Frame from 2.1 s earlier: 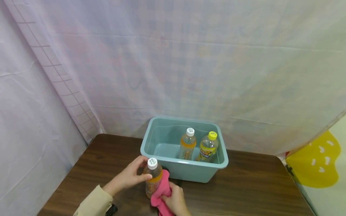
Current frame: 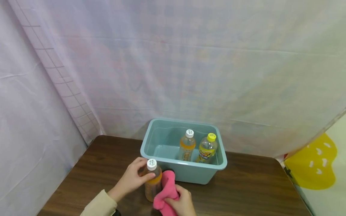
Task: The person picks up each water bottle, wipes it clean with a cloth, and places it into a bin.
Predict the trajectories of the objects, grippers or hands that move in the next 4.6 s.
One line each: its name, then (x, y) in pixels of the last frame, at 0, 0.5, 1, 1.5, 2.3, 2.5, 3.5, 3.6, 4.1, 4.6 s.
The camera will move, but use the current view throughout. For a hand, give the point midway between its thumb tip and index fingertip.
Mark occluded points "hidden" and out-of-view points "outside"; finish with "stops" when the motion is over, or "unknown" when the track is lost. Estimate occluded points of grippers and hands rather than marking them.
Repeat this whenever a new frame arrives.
pink cloth with black trim: (167, 193) (166, 182) (158, 183) (160, 193) (160, 184) (156, 180) (160, 196) (160, 196) (158, 181) (160, 186)
right hand: (170, 189) (168, 176) (162, 175) (164, 188) (163, 177) (161, 172) (165, 191) (165, 191) (162, 174) (165, 180)

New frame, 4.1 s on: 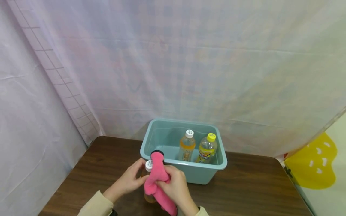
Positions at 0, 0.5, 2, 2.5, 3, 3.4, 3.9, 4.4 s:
pink cloth with black trim: (158, 182) (160, 187) (168, 187) (159, 180) (160, 183) (160, 191) (160, 197) (158, 183)
right hand: (162, 174) (165, 181) (171, 181) (162, 171) (163, 177) (163, 186) (164, 192) (162, 176)

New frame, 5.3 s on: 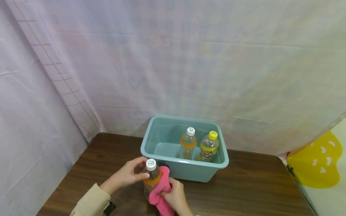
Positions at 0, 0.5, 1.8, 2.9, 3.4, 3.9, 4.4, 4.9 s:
pink cloth with black trim: (161, 191) (161, 195) (160, 192) (166, 192) (160, 181) (159, 183) (159, 196) (159, 190)
right hand: (165, 185) (166, 191) (166, 188) (169, 187) (164, 173) (163, 176) (165, 192) (164, 187)

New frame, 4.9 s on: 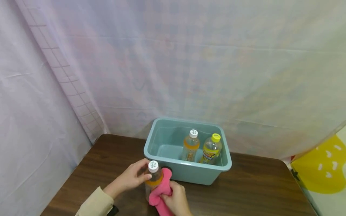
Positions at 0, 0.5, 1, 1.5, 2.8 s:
pink cloth with black trim: (161, 191) (156, 180) (160, 191) (160, 198) (161, 196)
right hand: (167, 188) (162, 173) (166, 187) (167, 194) (167, 194)

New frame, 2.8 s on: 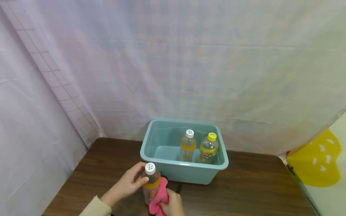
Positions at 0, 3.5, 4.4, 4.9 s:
pink cloth with black trim: (159, 198) (238, 207) stops
right hand: (165, 195) (247, 204) (224, 164) (222, 166)

